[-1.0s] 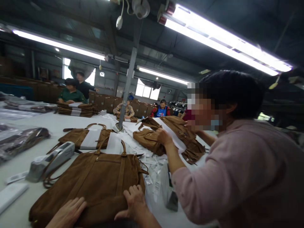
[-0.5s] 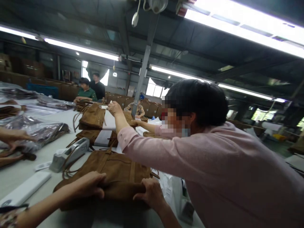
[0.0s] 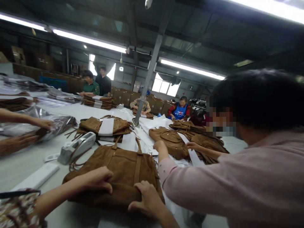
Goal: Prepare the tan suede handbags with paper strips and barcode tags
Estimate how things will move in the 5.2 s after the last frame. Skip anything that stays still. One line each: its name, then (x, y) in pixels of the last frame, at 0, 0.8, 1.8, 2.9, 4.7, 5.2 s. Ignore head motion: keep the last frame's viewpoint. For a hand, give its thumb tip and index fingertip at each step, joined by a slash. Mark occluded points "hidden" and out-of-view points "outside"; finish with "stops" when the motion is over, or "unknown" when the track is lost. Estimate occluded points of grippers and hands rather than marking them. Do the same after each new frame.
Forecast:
left hand: (111, 189)/(104, 182) (75, 191)/(68, 174) unknown
right hand: (130, 208)/(136, 189) (130, 195)/(135, 188) (121, 184)/(121, 178) (127, 189)/(128, 187) (111, 192)/(118, 185) (129, 197)/(128, 193)

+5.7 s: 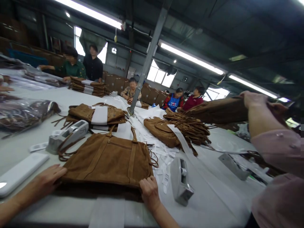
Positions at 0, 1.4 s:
left hand: (58, 178)/(67, 173) (65, 179)/(86, 166)
right hand: (143, 181)/(142, 188) (130, 196)/(130, 175)

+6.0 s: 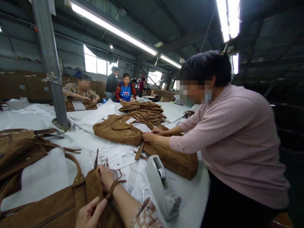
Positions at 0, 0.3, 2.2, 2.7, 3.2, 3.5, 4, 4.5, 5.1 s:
tan suede handbag: (57, 210) (59, 218) outside outside (59, 227) (58, 222) (59, 217) (55, 226) outside
left hand: (106, 199)/(101, 212) (102, 201)/(96, 215) (101, 195)/(106, 179) (101, 197)/(110, 187) (95, 203)/(97, 208) (92, 202)/(96, 205) (92, 203)/(97, 204) (97, 200)/(102, 204) (111, 197)/(107, 197)
right hand: (98, 173)/(97, 171) (100, 176)/(98, 173) (116, 208)/(99, 215) (123, 213)/(113, 215) (105, 225)/(102, 222) (102, 224)/(108, 204) (93, 206)/(88, 201) outside/(100, 224) outside

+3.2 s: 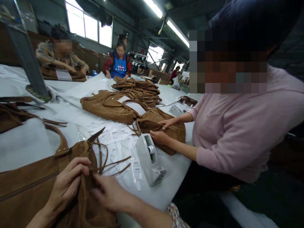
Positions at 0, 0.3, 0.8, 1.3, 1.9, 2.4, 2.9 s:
tan suede handbag: (43, 193) (41, 189) (42, 185) (38, 192) (29, 200) (6, 217) outside
left hand: (82, 173)/(85, 176) (79, 172)/(83, 174) (80, 173)/(84, 174) (85, 170)/(91, 173) (100, 168)/(96, 168) (103, 182)/(110, 168) (101, 179)/(108, 170)
right hand: (94, 189)/(91, 187) (91, 189)/(98, 173) (81, 175)/(76, 170) (87, 194)/(90, 189) outside/(89, 220) outside/(114, 188) unknown

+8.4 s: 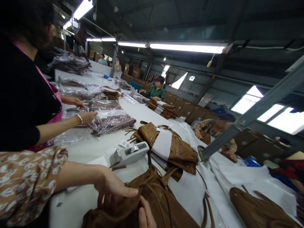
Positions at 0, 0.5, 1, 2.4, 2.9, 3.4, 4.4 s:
tan suede handbag: (154, 206) (154, 217) (155, 217) hidden outside (186, 227) (172, 223)
left hand: (139, 195)/(124, 215) (119, 221)/(108, 214) (112, 203)/(106, 210) unknown

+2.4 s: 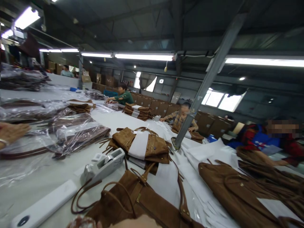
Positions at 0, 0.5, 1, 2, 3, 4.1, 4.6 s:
tan suede handbag: hidden (156, 210) (155, 209) (145, 212) outside stops
white paper strip: (165, 182) (165, 182) (165, 182) (164, 183) (165, 178) outside outside

